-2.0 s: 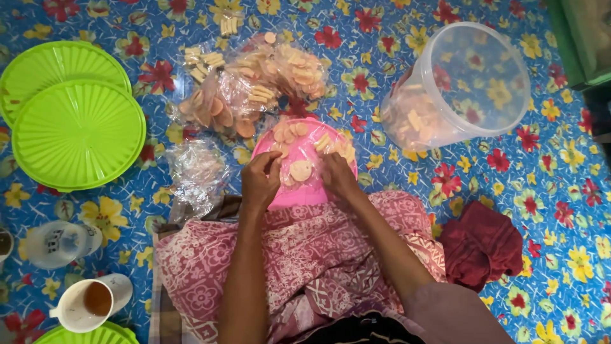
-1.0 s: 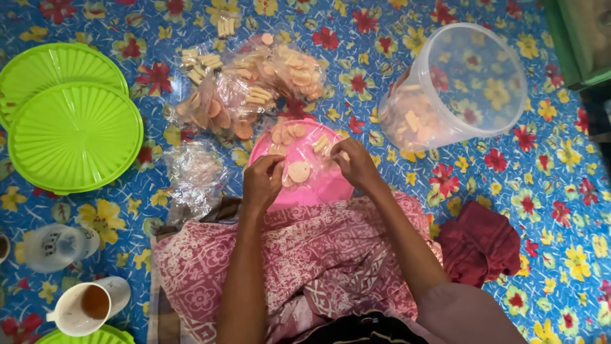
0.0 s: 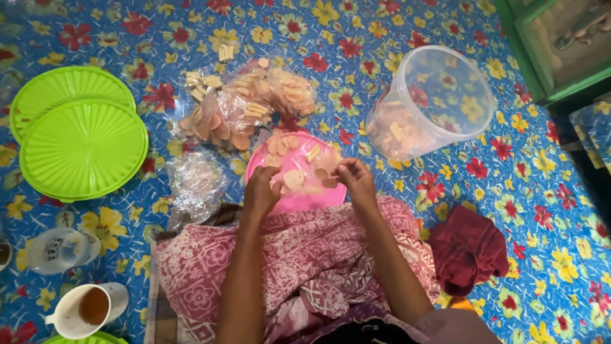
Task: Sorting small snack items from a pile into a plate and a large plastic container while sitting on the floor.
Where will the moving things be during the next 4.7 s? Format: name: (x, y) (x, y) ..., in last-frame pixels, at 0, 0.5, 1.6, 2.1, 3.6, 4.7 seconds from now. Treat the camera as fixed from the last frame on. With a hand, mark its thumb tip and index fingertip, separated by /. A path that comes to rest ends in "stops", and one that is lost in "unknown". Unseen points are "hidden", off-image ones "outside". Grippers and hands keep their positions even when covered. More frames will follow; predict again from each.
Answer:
clear packet of brown round crackers: (326, 178) (311, 189) hidden hidden hidden hidden
left hand: (281, 183)/(279, 170) (298, 178)/(299, 175) (289, 174)/(289, 173) (297, 182)/(294, 181) (291, 178)/(291, 177) (288, 173)/(286, 172)
right hand: (340, 166)/(341, 163) (318, 179)/(319, 173) (308, 183)/(310, 182) (307, 188)/(311, 179) (310, 183)/(313, 178) (321, 187)/(322, 186)

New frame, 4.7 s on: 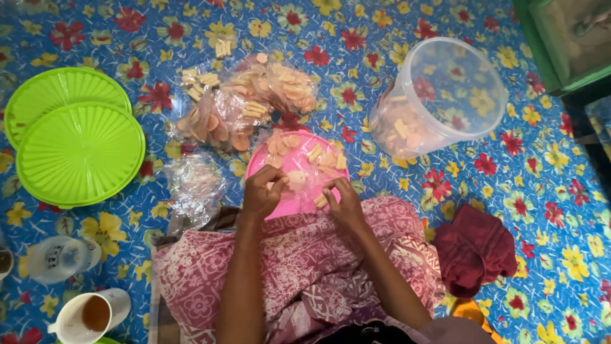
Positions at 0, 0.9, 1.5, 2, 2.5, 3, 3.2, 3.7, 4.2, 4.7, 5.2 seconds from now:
clear packet of brown round crackers: hidden (298, 200) (406, 119) (460, 112) hidden hidden hidden hidden hidden hidden hidden
left hand: (288, 178)/(286, 178) (293, 183)/(293, 188) (287, 174)/(288, 176) (290, 176)/(292, 176) (289, 176)/(290, 178) (287, 184)/(285, 184) (289, 192)/(287, 190) (301, 212)/(292, 215) (303, 207)/(302, 204) (320, 205)/(321, 203) (325, 197)/(324, 196)
right hand: (323, 191)/(324, 190) (318, 195)/(320, 194) (443, 122)/(444, 128) (487, 103)/(490, 104) (458, 110)/(455, 109) (334, 203)/(332, 193) (332, 207)/(330, 196) (330, 217)/(329, 211) (331, 216)/(330, 211) (326, 206)/(325, 198) (324, 200)/(324, 196)

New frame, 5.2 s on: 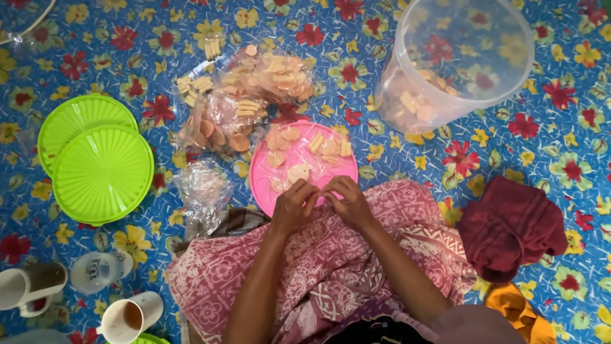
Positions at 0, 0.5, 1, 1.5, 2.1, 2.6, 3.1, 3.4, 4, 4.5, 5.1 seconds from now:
clear packet of yellow stick crackers: hidden hidden hidden hidden hidden hidden hidden hidden hidden (301, 188) (333, 168)
left hand: (319, 193)/(319, 192) (306, 183)/(305, 185) (299, 185)/(299, 187) (302, 192)/(301, 194) (301, 195)/(299, 198) (295, 189)/(294, 191) (293, 180)/(293, 182) (296, 178)/(294, 182) (292, 181)/(291, 183) (294, 184)/(291, 186) (286, 187)/(282, 189)
right hand: (323, 194)/(322, 191) (316, 185)/(317, 184) (326, 186)/(329, 185) (317, 190)/(316, 182) (311, 191)/(314, 190) (321, 185)/(325, 185) (316, 182)/(317, 173) (301, 180)/(303, 176) (312, 180)/(315, 180) (321, 183)/(324, 183) (366, 165)/(366, 168)

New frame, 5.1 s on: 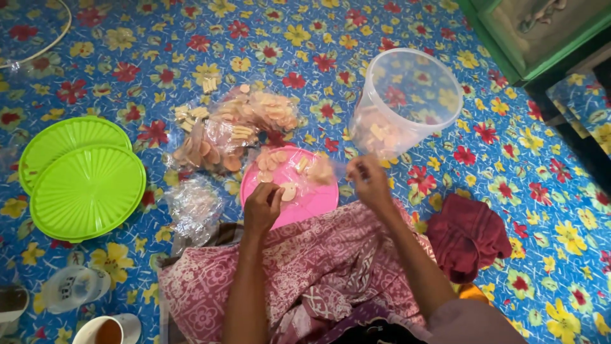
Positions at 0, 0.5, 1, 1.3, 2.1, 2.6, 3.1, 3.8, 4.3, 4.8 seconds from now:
clear packet of yellow stick crackers: (323, 172) (422, 94) (402, 104) hidden hidden hidden hidden hidden hidden hidden
clear packet of yellow stick crackers: (302, 164) (302, 164) (302, 164) (302, 164) (302, 164) (304, 165) (289, 179) hidden hidden hidden
left hand: (282, 189)/(279, 191) (280, 188)/(277, 189) (279, 183)/(276, 184) (281, 181)/(277, 184) (280, 181)/(276, 185) (278, 182)/(274, 183) (273, 173)/(264, 164) (288, 188)/(286, 188) (290, 188)/(288, 189) (284, 183)/(282, 185)
right hand: (351, 167)/(351, 169) (457, 84)/(458, 85) (424, 87)/(427, 85) (359, 124)/(359, 118) (308, 183)/(306, 178) (313, 167)/(310, 163) (303, 178)/(305, 176) (299, 196)/(295, 186) (292, 191)/(294, 191) (300, 191)/(303, 190)

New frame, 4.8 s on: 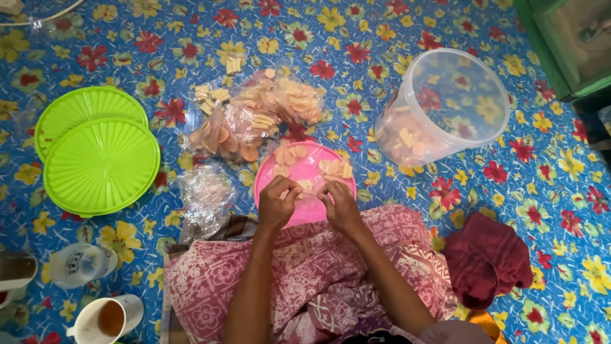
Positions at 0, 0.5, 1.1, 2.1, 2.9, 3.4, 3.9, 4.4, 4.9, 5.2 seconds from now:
clear packet of yellow stick crackers: hidden hidden hidden hidden hidden hidden hidden hidden (381, 139) (460, 86)
left hand: (302, 188)/(300, 190) (295, 181)/(292, 182) (313, 194)/(310, 194) (303, 188)/(301, 190) (310, 187)/(306, 190) (304, 183)/(301, 186) (300, 184)/(298, 188) (299, 187)/(298, 194) (285, 178)/(291, 179) (287, 174)/(293, 176)
right hand: (317, 196)/(320, 196) (335, 193)/(337, 192) (313, 196)/(313, 196) (326, 197)/(328, 198) (308, 191)/(309, 190) (319, 192)/(321, 193) (325, 196)/(329, 196) (329, 200)/(332, 201) (433, 144)/(432, 147) (512, 91)/(514, 92)

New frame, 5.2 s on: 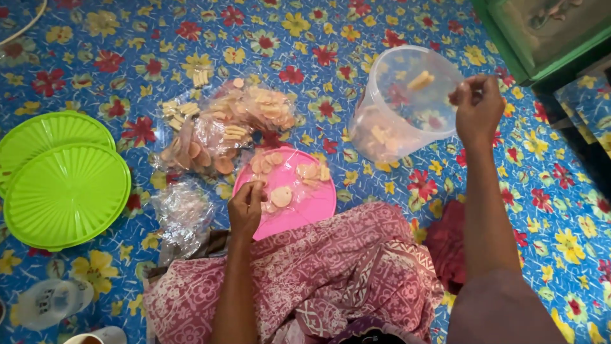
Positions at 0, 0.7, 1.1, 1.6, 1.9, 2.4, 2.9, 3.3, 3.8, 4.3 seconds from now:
clear packet of yellow stick crackers: (420, 81) (390, 106) stops
clear packet of mixed round and stick crackers: (314, 172) (314, 172) (314, 172) (311, 172) (313, 171) (295, 190) (283, 195) (280, 201) (277, 198) (275, 197)
left hand: (258, 185)/(266, 186) (259, 180)/(265, 182) (261, 181)/(266, 184) (263, 184)/(268, 187) (274, 193)/(270, 187) (280, 204)/(283, 196) (280, 197)/(278, 194) (279, 193)/(277, 190) (274, 188)/(272, 188) (263, 186)/(261, 186)
right hand: (464, 83)/(467, 84) (339, 158)/(335, 149) (329, 173)/(335, 169) (330, 170)/(331, 164) (332, 167)/(330, 159) (309, 181)/(307, 173) (291, 194)/(290, 183) (281, 192)/(280, 188) (277, 191)/(279, 189) (304, 181)/(305, 181)

